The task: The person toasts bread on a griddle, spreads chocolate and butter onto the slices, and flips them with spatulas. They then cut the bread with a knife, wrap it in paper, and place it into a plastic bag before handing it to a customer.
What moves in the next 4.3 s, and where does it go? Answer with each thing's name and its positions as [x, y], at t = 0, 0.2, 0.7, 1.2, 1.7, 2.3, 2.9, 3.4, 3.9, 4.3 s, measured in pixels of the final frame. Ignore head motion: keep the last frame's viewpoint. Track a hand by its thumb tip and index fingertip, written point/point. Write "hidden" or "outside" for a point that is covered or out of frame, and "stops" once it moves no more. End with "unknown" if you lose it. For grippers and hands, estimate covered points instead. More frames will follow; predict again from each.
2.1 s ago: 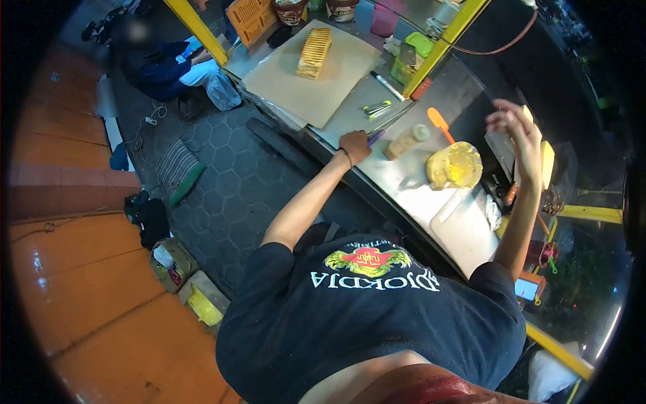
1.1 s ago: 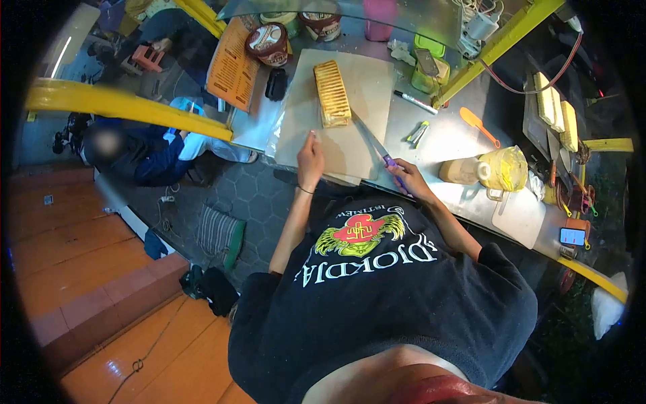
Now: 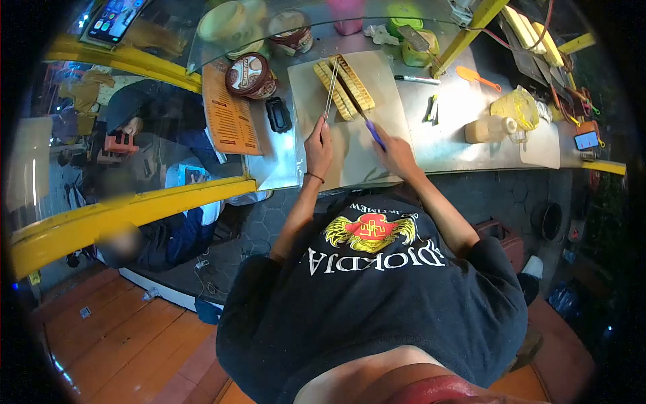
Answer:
toasted ridged bread loaf: [344, 87] [352, 91] [355, 91] [354, 91] [356, 93] [354, 91] [387, 96] [354, 85] [368, 83] [368, 82]
purple-handled knife: [361, 111] [369, 120] [367, 117] [393, 161] [398, 161] [379, 115] [420, 168] [408, 131] [413, 121] [410, 141]
dark-handled carving fork: [329, 101] [337, 103] [340, 106] [339, 103] [340, 103] [348, 116] [324, 110] [322, 124] [285, 79] [369, 40]
left hand: [325, 124]/[322, 114] [328, 116]/[328, 108] [335, 126]/[335, 120] [333, 119]/[333, 112] [334, 122]/[334, 115] [357, 126]/[351, 111] [339, 127]/[332, 113] [328, 138]/[323, 128] [282, 77]/[284, 75] [386, 31]/[378, 51]
right hand: [374, 140]/[373, 119] [382, 145]/[380, 125] [382, 148]/[378, 127] [406, 190]/[404, 172] [413, 191]/[411, 173] [396, 142]/[390, 121] [436, 201]/[433, 183] [428, 164]/[422, 147] [424, 153]/[424, 139] [426, 180]/[425, 161]

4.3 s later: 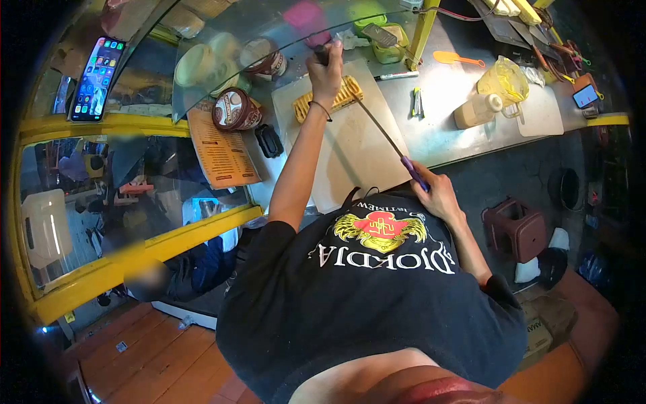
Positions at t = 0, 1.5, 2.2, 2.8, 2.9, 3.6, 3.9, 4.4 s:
purple-handled knife: [392, 143] [392, 163] [386, 151] [341, 107] [346, 117] [371, 153] [355, 140] [334, 110]
dark-handled carving fork: [323, 55] [327, 59] [313, 62] [317, 67] [319, 69] [313, 69] [293, 66] [299, 72]
left hand: [336, 41]/[335, 63] [338, 46]/[334, 66] [329, 53]/[324, 71] [333, 56]/[329, 75] [333, 58]/[328, 77] [330, 57]/[324, 76] [314, 51]/[308, 69] [315, 63]/[313, 81]
right hand: [416, 180]/[412, 160] [412, 191]/[405, 169] [405, 184]/[402, 163] [354, 130]/[349, 111] [359, 141]/[354, 122] [391, 187]/[386, 165] [377, 171]/[369, 164] [346, 135]/[346, 116]

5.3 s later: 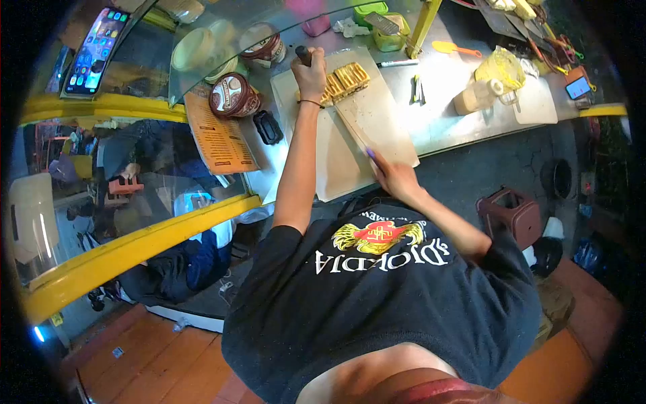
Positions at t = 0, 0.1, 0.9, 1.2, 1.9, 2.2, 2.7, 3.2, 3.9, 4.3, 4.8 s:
purple-handled knife: [359, 138] [374, 149] [329, 102] [331, 114] [362, 164] [342, 133] [454, 136] [432, 81] stops
dark-handled carving fork: [304, 56] [307, 56] [292, 64] [295, 64] [295, 60] [286, 57] [452, 156] [428, 102] stops
brown wrapping paper sheet: [345, 121] [345, 121] [345, 121] [345, 121] [345, 121] [345, 121] [345, 121] [343, 126] [343, 117] [330, 91] [346, 108]
left hand: [320, 45]/[314, 63] [322, 47]/[315, 65] [308, 55]/[306, 70] [308, 55]/[308, 70] [307, 53]/[304, 69] [302, 48]/[298, 63] [441, 185]/[444, 143] [325, 186]/[312, 184] [340, 169]/[324, 155] [289, 115]/[288, 119] [348, 128]/[334, 92]
right hand: [379, 169]/[373, 147] [396, 183]/[388, 161] [348, 131]/[345, 110] [349, 140]/[345, 125] [383, 202]/[378, 179] [361, 175]/[352, 167] [454, 146]/[449, 151] [435, 119]/[442, 97] [388, 164]/[388, 157] [357, 129]/[337, 114] [375, 115]/[349, 89]

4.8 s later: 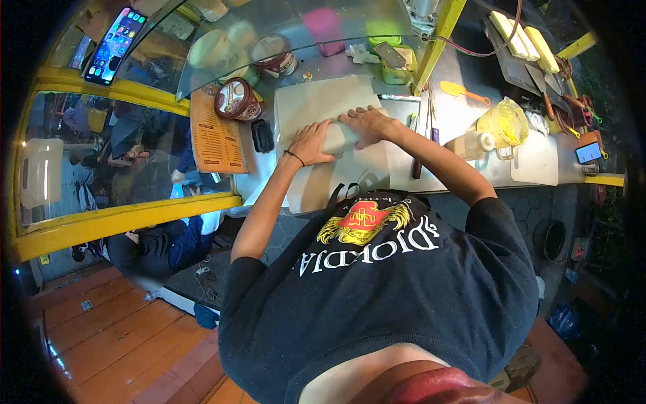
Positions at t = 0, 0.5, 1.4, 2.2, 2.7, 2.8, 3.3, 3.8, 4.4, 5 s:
small green and silver stapler: [411, 122] [411, 122] [411, 122] [412, 119] [382, 126] [382, 125] [383, 122] [406, 113] stops
metal spatula with orange-brown handle: [545, 96] [545, 96] [545, 96] [545, 96] [545, 96] [545, 96] [545, 96] [545, 96] [541, 55] [543, 55]
metal spatula with dark wooden handle: [560, 93] [560, 93] [560, 93] [560, 93] [560, 93] [560, 93] [560, 93] [560, 93] [556, 73] [562, 72]
stacked buttered bread loaf: [542, 49] [542, 49] [542, 49] [542, 49] [542, 49] [542, 49] [542, 49] [542, 49] [546, 53] [556, 60]
left hand: [331, 154]/[326, 117] [319, 135]/[305, 124] [378, 106]/[375, 102] [382, 112]/[376, 112] [382, 111]/[377, 111] [383, 111]/[379, 111] [378, 105]/[373, 104] [565, 176]/[558, 183] [560, 76]/[549, 76] [557, 69]/[547, 71]
right hand: [360, 147]/[340, 117] [359, 118]/[361, 102] [378, 125]/[377, 114] [411, 128]/[405, 119] [387, 133]/[390, 123] [384, 129]/[389, 120] [387, 139]/[397, 115] [590, 123]/[589, 121] [572, 75]/[568, 76] [578, 77]/[574, 77]

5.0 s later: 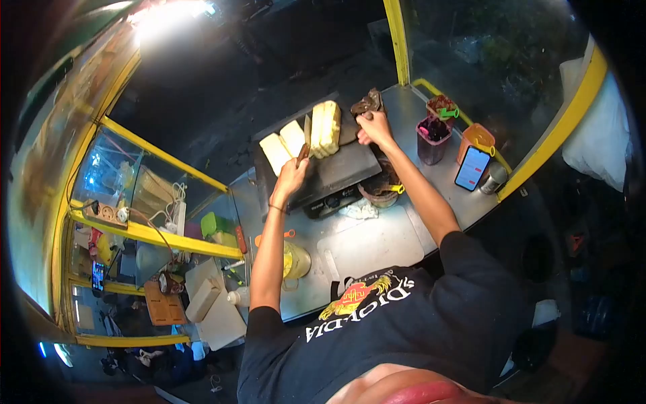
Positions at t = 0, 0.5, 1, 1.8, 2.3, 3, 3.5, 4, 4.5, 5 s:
metal spatula with orange-brown handle: [305, 144] [302, 145] [294, 155] [266, 177] [257, 189] [234, 193] [248, 172] [254, 209] [276, 181] [303, 200]
metal spatula with dark wooden handle: [352, 125] [354, 131] [348, 104] [307, 137] [335, 160] [316, 141] [293, 144] [336, 147] [314, 157] [326, 190]
pale buttered bread slab: [276, 154] [276, 154] [276, 154] [276, 155] [282, 171] [271, 171] [265, 161] [287, 185] [281, 162] [281, 159]
pale buttered bread slab: [294, 139] [294, 139] [294, 139] [295, 143] [304, 161] [292, 164] [282, 148] [305, 167] [298, 148] [299, 141]
left hand: [305, 155]/[303, 165] [301, 157]/[300, 166] [289, 176]/[292, 182] [269, 194]/[273, 199] [255, 204]/[262, 213] [229, 218]/[241, 216] [248, 185]/[257, 188] [248, 231]/[259, 235] [284, 195]/[285, 203] [295, 223]/[314, 218]
right hand: [357, 113]/[358, 120] [362, 120]/[362, 124] [357, 113]/[351, 103] [315, 148]/[313, 141] [346, 139]/[345, 144] [335, 134]/[330, 135] [299, 137]/[296, 137] [364, 146]/[358, 145] [324, 158]/[322, 150] [356, 178]/[358, 164]

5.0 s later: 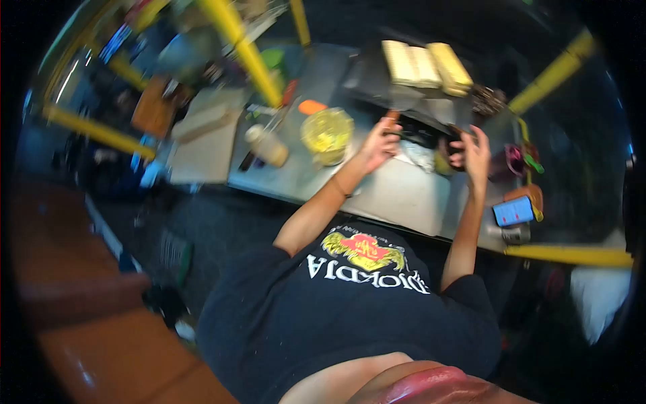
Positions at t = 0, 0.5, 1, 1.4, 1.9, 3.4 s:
brown wrapping paper sheet: [202, 123] [202, 123] [198, 123] [199, 137] [205, 143] [199, 141]
small green and silver stapler: [254, 117] [254, 117] [254, 117] [254, 117] [254, 117] [217, 119]
metal spatula with dark wooden handle: [446, 116] [332, 119] hidden hidden hidden hidden
left hand: [384, 115]/[401, 127] [210, 157]/[227, 167] [191, 160]/[185, 150] [186, 115]/[197, 111] [208, 112]/[211, 114] [209, 116]/[212, 115]
right hand: [465, 132]/[470, 125] [226, 159]/[223, 161] [208, 113]/[215, 110] [203, 132]/[212, 124] [209, 119]/[212, 122] [212, 122]/[216, 118]

